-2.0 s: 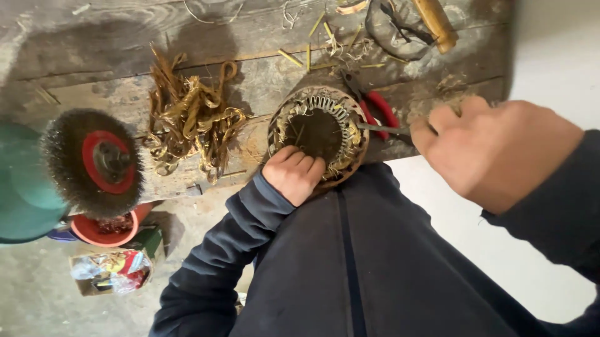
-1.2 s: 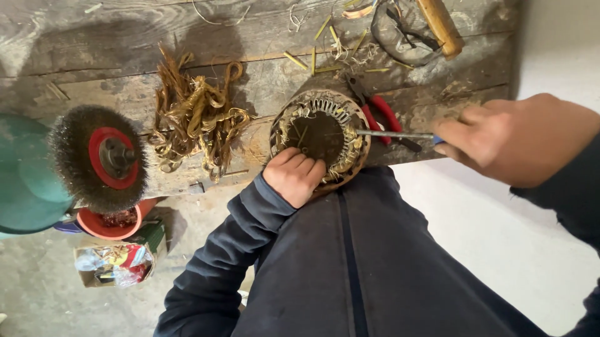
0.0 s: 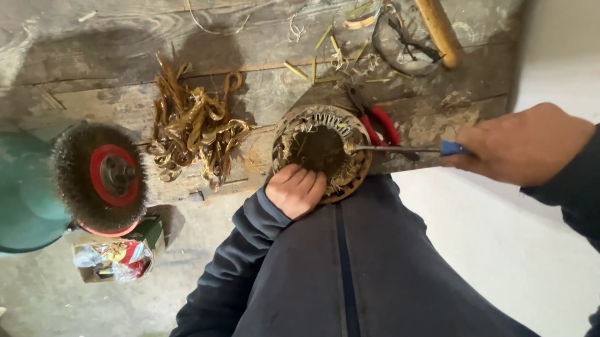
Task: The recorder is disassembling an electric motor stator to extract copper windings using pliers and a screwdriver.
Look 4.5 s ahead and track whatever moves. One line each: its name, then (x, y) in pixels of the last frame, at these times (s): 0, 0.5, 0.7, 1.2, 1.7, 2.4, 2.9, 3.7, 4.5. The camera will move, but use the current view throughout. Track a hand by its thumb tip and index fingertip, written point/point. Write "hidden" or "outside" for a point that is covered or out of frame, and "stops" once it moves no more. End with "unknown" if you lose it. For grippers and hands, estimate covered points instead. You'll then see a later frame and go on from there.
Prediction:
blue-handled screwdriver: (431, 149) (431, 153) (431, 154) (429, 159) (435, 150) (438, 148) (431, 163) (440, 155) (417, 167)
left hand: (315, 186)/(320, 172) (314, 181)/(318, 172) (315, 183)/(319, 172) (311, 190)/(316, 175) (315, 191)/(316, 183) (327, 191)/(325, 181) (323, 189)/(321, 173) (328, 190)/(324, 173) (323, 189)/(321, 178)
right hand: (457, 165)/(480, 149) (455, 170)/(481, 152) (453, 168)/(475, 149) (454, 175)/(482, 161) (462, 157)/(486, 151) (456, 157)/(484, 141) (448, 178)/(474, 163) (454, 171)/(476, 154) (427, 181)/(460, 177)

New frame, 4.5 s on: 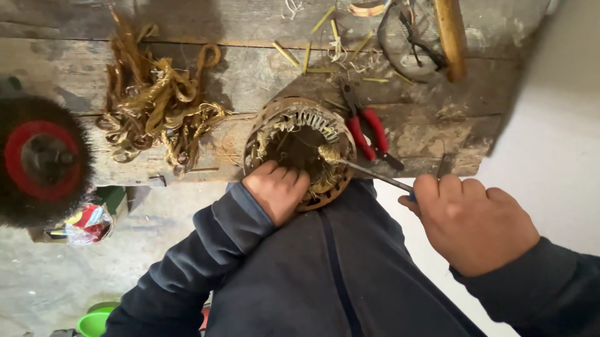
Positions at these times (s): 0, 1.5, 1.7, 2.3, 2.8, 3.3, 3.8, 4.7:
blue-handled screwdriver: (399, 185) (433, 176) (435, 170) (457, 150) (432, 156) (428, 141) (404, 151) (382, 149)
motor stator with windings: (300, 153) (305, 149) (306, 145) (308, 139) (308, 135) (302, 136) (288, 148) (294, 146)
copper winding bundle: hidden hidden hidden (348, 140) (336, 139) (375, 133) (357, 137) (333, 157)
left hand: (297, 193)/(296, 180) (297, 190)/(297, 177) (302, 187)/(297, 181) (317, 183)/(310, 177) (322, 185)/(313, 180) (312, 183)/(305, 176) (315, 172)/(303, 154) (348, 152)/(347, 157)
right hand: (408, 203)/(441, 204) (427, 200)/(460, 192) (430, 200)/(466, 197) (443, 177)/(478, 169) (414, 182)/(445, 176) (417, 162)/(421, 151) (394, 168)/(403, 157) (388, 173)/(401, 161)

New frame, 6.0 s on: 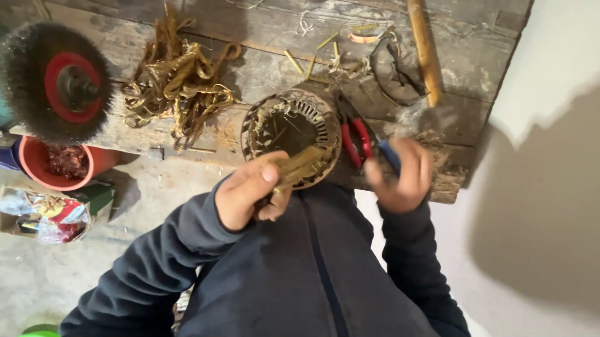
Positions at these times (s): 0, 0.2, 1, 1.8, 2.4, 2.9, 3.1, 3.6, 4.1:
blue-handled screwdriver: (379, 146) (361, 131) stops
copper winding bundle: (300, 167) (302, 196) (280, 205) (277, 197) (271, 202) (278, 213) (267, 199) (273, 208) (271, 188)
left hand: (269, 168)/(288, 181) (275, 190)/(297, 192) (264, 209)/(265, 204) (271, 208)/(278, 171) (267, 200)/(262, 189) (274, 209)/(278, 198) (264, 204)/(267, 179) (271, 205)/(266, 186) (266, 193)/(264, 183)
right hand: (363, 161)/(392, 141) (290, 211)/(321, 200) (302, 202)/(295, 182) (293, 202)/(294, 191) (273, 217)/(292, 203) (280, 216)/(286, 214) (274, 203)/(294, 193) (279, 213)/(292, 211) (269, 211)/(286, 166)

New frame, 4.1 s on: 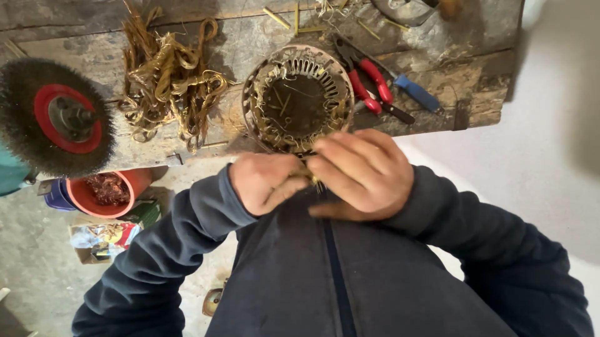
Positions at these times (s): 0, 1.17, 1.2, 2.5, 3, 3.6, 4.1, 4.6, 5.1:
blue-handled screwdriver: (394, 78) (394, 78) (394, 78) (427, 92) (445, 126) (409, 103) (394, 102) (405, 88) (411, 70)
motor stator with windings: (298, 100) (298, 100) (298, 100) (298, 100) (300, 118) (302, 116) (303, 117) stops
left hand: (302, 183)/(297, 174) (305, 188)/(300, 191) (304, 189)/(299, 189) (270, 162)/(263, 129) (276, 153)/(271, 141) (297, 156)/(292, 152) (298, 157)/(294, 157) stops
right hand: (308, 206)/(314, 155) (308, 190)/(328, 172) (308, 192)/(327, 174) (422, 103)/(433, 87) (475, 143)/(472, 111) (473, 130)/(434, 81) (432, 125)/(416, 86) (441, 101)/(425, 70) (432, 74)/(447, 49)

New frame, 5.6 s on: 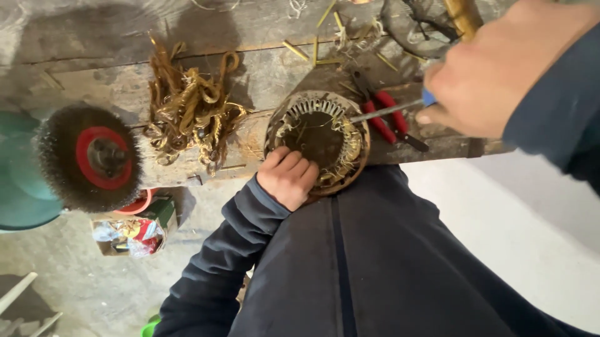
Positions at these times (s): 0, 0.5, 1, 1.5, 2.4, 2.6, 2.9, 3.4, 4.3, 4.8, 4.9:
blue-handled screwdriver: (417, 103) (429, 104) (435, 100) (450, 102) (431, 114) (438, 115) (435, 118) (409, 112) (418, 113) stops
motor stator with windings: (318, 140) (319, 141) (314, 138) (316, 137) (317, 140) (318, 141) (321, 145) (316, 137) (328, 154) (330, 146) (328, 147)
copper winding bundle: hidden hidden hidden hidden (344, 131) (350, 133) (359, 144) (371, 148) (357, 135) hidden hidden
left hand: (310, 176)/(308, 172) (306, 177)/(306, 168) (302, 179)/(303, 161) (303, 174)/(304, 157) (313, 177)/(312, 159) (314, 177)/(313, 159) (315, 184)/(313, 161) (309, 177)/(309, 158) (361, 154)/(369, 127) (367, 147)/(361, 126) (362, 147)/(359, 128)
right hand: (437, 113)/(470, 84) (440, 118)/(487, 93) (449, 108)/(492, 84) (471, 106)/(496, 82) (446, 133)/(488, 108) (453, 134)/(484, 106) (457, 125)/(465, 103) (421, 111)/(424, 86) (433, 129)/(450, 118) (346, 171)/(373, 102) (349, 169)/(371, 105)

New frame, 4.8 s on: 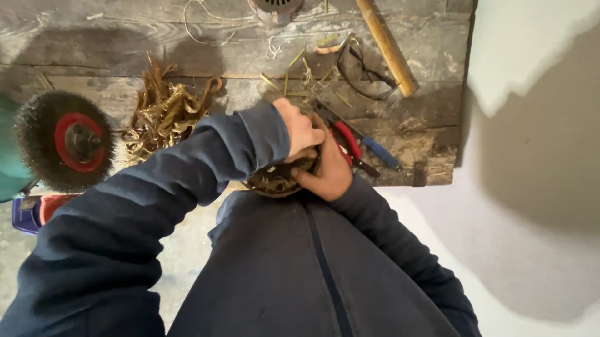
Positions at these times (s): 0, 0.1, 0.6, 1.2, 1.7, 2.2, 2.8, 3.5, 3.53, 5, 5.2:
motor stator with windings: (281, 154) (280, 154) (270, 150) (268, 145) (269, 137) (261, 133) stops
copper winding bundle: hidden hidden hidden hidden (282, 158) (267, 165) (288, 164) (243, 149) (242, 149) (282, 174) (275, 167)
left hand: (312, 156)/(308, 139) (309, 156)/(306, 141) (299, 157)/(299, 145) (301, 151)/(298, 143) (274, 148)/(264, 147) (254, 152)/(262, 158) (280, 154)/(281, 153) (223, 135)/(230, 140) (221, 136)/(230, 140) (265, 177)/(261, 164) (249, 167)/(249, 159)
right hand: (293, 173)/(315, 114) (296, 172)/(313, 116) (296, 170)/(306, 120) (296, 170)/(305, 116) (289, 167)/(309, 108) (285, 158)/(287, 145) (286, 166)/(290, 138) (326, 113)/(330, 104) (324, 108)/(327, 98) (308, 166)/(308, 182) (308, 162)/(306, 170)

